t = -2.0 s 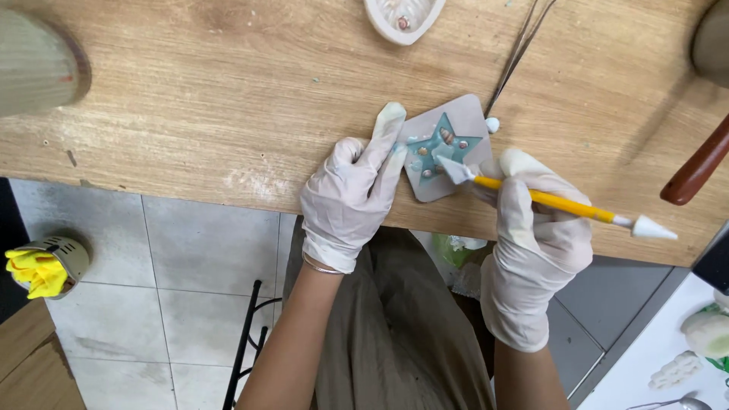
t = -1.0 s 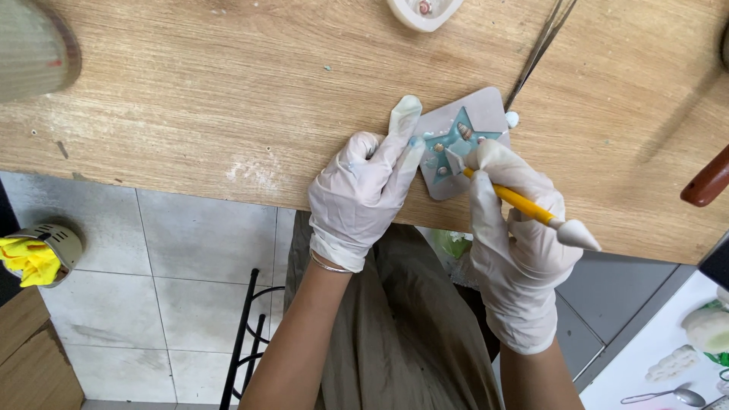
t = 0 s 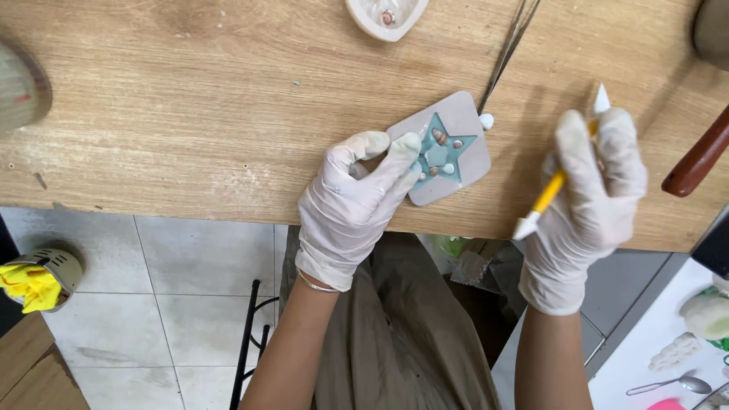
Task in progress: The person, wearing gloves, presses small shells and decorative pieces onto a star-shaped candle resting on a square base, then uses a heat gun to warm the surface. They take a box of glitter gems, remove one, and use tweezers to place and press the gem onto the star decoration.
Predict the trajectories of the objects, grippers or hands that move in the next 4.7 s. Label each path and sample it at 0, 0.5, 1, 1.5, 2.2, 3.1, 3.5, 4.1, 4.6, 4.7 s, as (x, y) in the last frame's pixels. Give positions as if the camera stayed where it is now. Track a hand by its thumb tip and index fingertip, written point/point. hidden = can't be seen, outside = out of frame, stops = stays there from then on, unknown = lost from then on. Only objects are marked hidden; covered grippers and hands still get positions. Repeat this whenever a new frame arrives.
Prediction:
yellow sculpting tool with white tips: (560, 177) (553, 147) stops
white clam shell: (486, 121) (486, 121) (486, 121) (489, 119) (492, 115) (412, 153) stops
left hand: (415, 173)/(408, 144) (410, 169)/(403, 142) (380, 167)/(371, 147) (373, 171)/(357, 144) (372, 172)/(364, 148) (374, 171)/(365, 149) (412, 161)/(389, 116) (395, 149)/(386, 118) stops
right hand: (555, 148)/(569, 141) (496, 127)/(494, 110) (412, 170)/(410, 158) (492, 132)/(509, 108) (511, 125)/(509, 118) (439, 181)/(410, 157) (415, 172)/(430, 145) (420, 154)/(424, 152) stops

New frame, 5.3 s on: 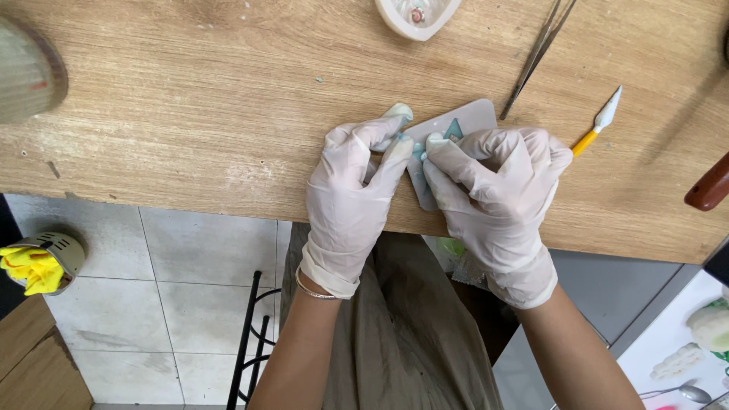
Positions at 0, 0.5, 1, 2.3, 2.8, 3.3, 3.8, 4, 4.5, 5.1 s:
small round tan shell: hidden hidden hidden hidden hidden hidden hidden hidden (402, 172) (424, 169)
left hand: (409, 146)/(402, 114) (411, 146)/(401, 115) (442, 158)/(411, 108) (413, 152)/(408, 112) (421, 173)/(401, 118) (479, 199)/(446, 145) (486, 204)/(442, 139) (482, 204)/(440, 139) (406, 183)/(390, 152) (424, 179)/(404, 170)
right hand: (427, 161)/(434, 153) (432, 170)/(441, 148) (459, 148)/(488, 131) (464, 137)/(509, 121) (509, 164)/(525, 137) (502, 208)/(517, 162) (531, 210)/(548, 173) (528, 208)/(544, 172) (521, 217)/(544, 201) (522, 218)/(538, 204)

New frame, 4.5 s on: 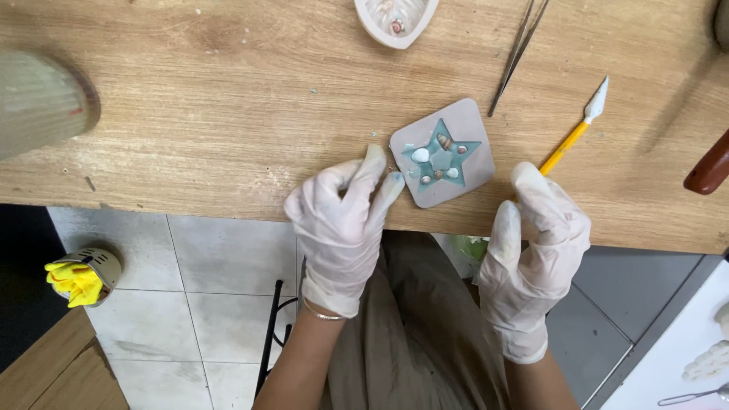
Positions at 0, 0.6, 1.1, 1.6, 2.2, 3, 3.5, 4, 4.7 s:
small round tan shell: (390, 169) (407, 163) (437, 145) hidden hidden (430, 140) stops
small pink-brown spiral shell: (398, 26) (398, 26) (398, 26) (398, 26) (398, 26) (398, 26) hidden hidden (459, 176)
left hand: (395, 179)/(376, 150) (409, 173)/(388, 165) (439, 160)/(433, 136) (354, 164)/(352, 146) (347, 168)/(345, 155) (357, 128)/(339, 99) outside unknown
right hand: (505, 204)/(523, 187) (507, 206)/(519, 190) (510, 206)/(520, 189) (437, 179)/(433, 136) (438, 168)/(426, 131) (437, 204)/(443, 149) (543, 227)/(567, 190) (541, 222)/(558, 195) (459, 184)/(477, 179)

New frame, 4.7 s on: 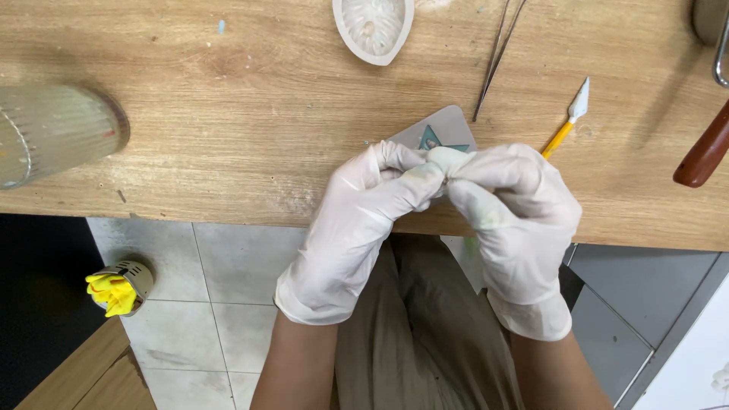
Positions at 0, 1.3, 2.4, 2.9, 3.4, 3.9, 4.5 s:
small pink-brown spiral shell: (445, 182) (447, 165) hidden hidden hidden hidden hidden
left hand: (429, 177)/(428, 170) (406, 173)/(397, 156) (413, 169)/(453, 136) (397, 146)/(376, 100) (408, 150)/(384, 96) (410, 148)/(387, 94) (403, 164)/(373, 117)
right hand: (447, 190)/(462, 185) (457, 169)/(461, 166) (495, 166)/(524, 132) (442, 158)/(496, 109) (436, 160)/(478, 109) (438, 160)/(490, 100) (453, 160)/(504, 105)

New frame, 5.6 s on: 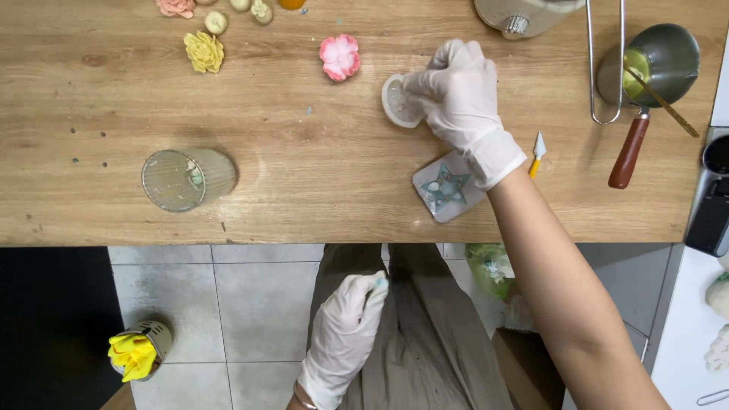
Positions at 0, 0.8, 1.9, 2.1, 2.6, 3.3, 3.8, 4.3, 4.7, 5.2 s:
small round beige shell: hidden hidden hidden (369, 195) (366, 195) (399, 191) (426, 188) stops
left hand: (386, 289)/(379, 282) (354, 275)/(349, 269) (386, 199)/(376, 183) (354, 201)/(342, 194) (374, 197)/(365, 191) (425, 197)/(431, 189) (410, 181)/(401, 162) (401, 179)/(396, 166) stops
right hand: (414, 102)/(411, 87) (405, 100)/(414, 86) (459, 185)/(459, 186) (466, 200)/(467, 200) (468, 220)/(470, 218) (469, 223)/(473, 220) (433, 205)/(434, 189) (423, 208)/(422, 182) (424, 210)/(421, 186) (442, 209)/(443, 177)

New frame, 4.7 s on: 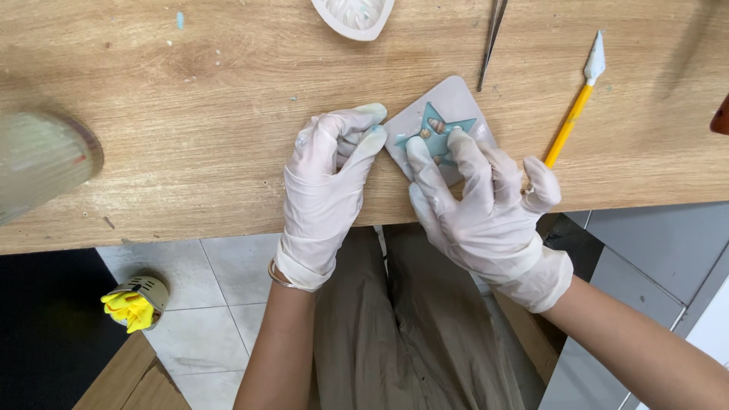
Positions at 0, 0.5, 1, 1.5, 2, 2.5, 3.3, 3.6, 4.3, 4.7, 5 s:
black heat gun with red nozzle: hidden hidden hidden hidden outside outside outside outside (493, 402) (453, 352) (449, 323)
left hand: (381, 135)/(372, 119) (380, 131)/(370, 113) (386, 134)/(374, 103) outside outside (325, 232)/(312, 213) (403, 358)/(379, 341) (404, 333)/(390, 299) (238, 313)/(233, 302) (246, 317)/(244, 300) (249, 318)/(249, 305)
right hand: (424, 181)/(418, 145) (453, 181)/(456, 129) (432, 186)/(428, 145) (706, 295)/(687, 183) outside outside unknown

